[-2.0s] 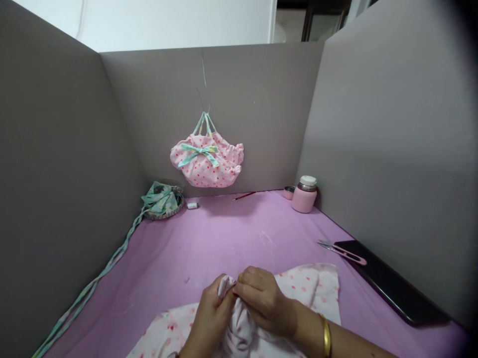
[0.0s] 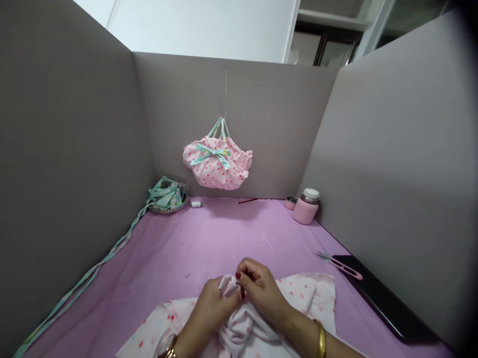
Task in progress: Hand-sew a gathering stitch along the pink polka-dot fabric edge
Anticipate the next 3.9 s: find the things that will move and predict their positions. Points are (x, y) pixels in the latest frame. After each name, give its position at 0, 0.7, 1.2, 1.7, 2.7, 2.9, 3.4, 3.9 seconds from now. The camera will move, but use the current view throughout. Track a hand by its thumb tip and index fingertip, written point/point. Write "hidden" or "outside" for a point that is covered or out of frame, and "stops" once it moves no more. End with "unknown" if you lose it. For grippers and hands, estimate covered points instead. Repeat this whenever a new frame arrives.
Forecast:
pink polka-dot fabric piece: (246, 326) (263, 317) (256, 322) (261, 313) (259, 316) (259, 310) (254, 310) (254, 315)
sewing needle with thread: (238, 280) (406, 198) (231, 272) (276, 232) hidden hidden hidden hidden
left hand: (239, 295)/(235, 300) (232, 275)/(232, 286) (236, 277)/(234, 285) (235, 275)/(233, 288) (235, 272)/(234, 280) (229, 267)/(227, 278) (231, 272)/(226, 285) (230, 278)/(222, 292)
right hand: (237, 268)/(242, 278) (404, 187)/(420, 190) (232, 279)/(230, 278) (277, 231)/(278, 238) (257, 282)/(253, 282) (262, 284)/(265, 288) (266, 276)/(265, 275) (243, 299)/(243, 298)

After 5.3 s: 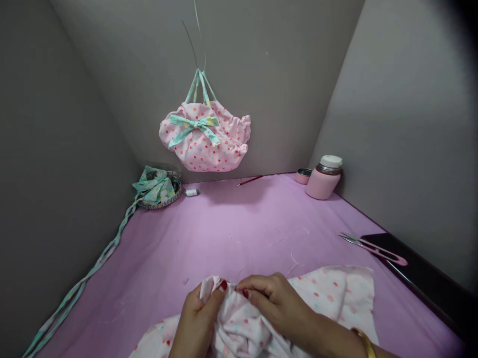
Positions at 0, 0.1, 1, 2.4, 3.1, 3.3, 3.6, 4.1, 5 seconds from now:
left hand: (229, 283)/(225, 299) (228, 283)/(224, 298) (228, 285)/(225, 300) (230, 287)/(228, 302) (232, 290)/(229, 305) (234, 292)/(231, 306) (232, 288)/(230, 301) (229, 287)/(226, 301) (229, 284)/(225, 300)
right hand: (246, 291)/(229, 293) (246, 291)/(229, 293) (246, 294)/(230, 292) (244, 297)/(233, 298) (248, 303)/(235, 302) (249, 303)/(235, 303) (246, 298)/(238, 302) (247, 295)/(238, 300) (244, 295)/(232, 295)

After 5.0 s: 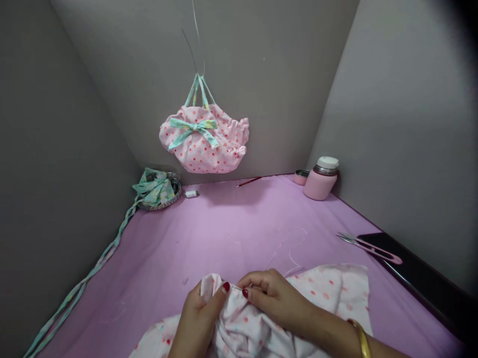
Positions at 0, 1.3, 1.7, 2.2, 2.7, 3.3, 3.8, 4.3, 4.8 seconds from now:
pink polka-dot fabric piece: (254, 328) (254, 330) (254, 327) (254, 328) (253, 328) (254, 329) (254, 333) (305, 299) (317, 311)
left hand: (228, 283)/(224, 299) (231, 288)/(231, 301) (229, 284)/(228, 299) (232, 291)/(227, 311) (227, 283)/(225, 299) (233, 289)/(233, 299) (237, 289)/(233, 302) (242, 290)/(238, 303) (252, 302)/(239, 317)
right hand: (242, 293)/(230, 294) (243, 296)/(233, 296) (242, 293)/(235, 296) (242, 297)/(229, 296) (241, 294)/(228, 293) (242, 298)/(231, 300) (241, 295)/(240, 296) (239, 290)/(238, 294) (250, 282)/(255, 296)

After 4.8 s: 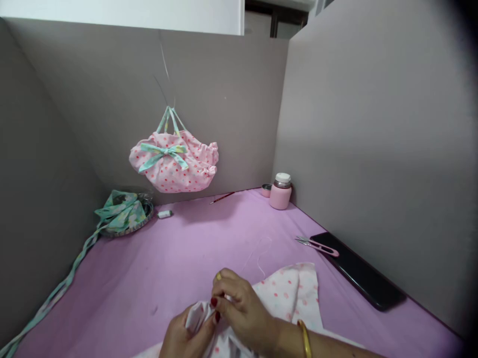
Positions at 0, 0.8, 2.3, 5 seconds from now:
pink polka-dot fabric piece: (273, 308) (238, 340) (246, 336) outside
left hand: (220, 315)/(208, 334) (211, 308)/(211, 320) (205, 306)/(207, 319) unknown
right hand: (215, 293)/(220, 307) (225, 292)/(226, 285) unknown

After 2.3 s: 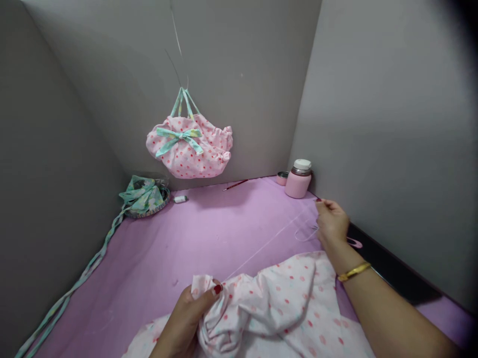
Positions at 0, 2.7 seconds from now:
pink polka-dot fabric piece: (261, 313) (277, 351)

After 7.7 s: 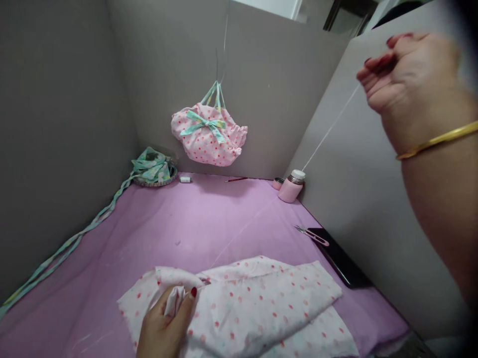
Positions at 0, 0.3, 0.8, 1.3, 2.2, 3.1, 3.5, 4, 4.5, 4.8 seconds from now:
pink polka-dot fabric piece: (250, 308) (247, 309) (236, 315) (236, 307) (256, 283) stops
sewing needle with thread: hidden (316, 100) (201, 287) (204, 280) (199, 280) (196, 287) stops

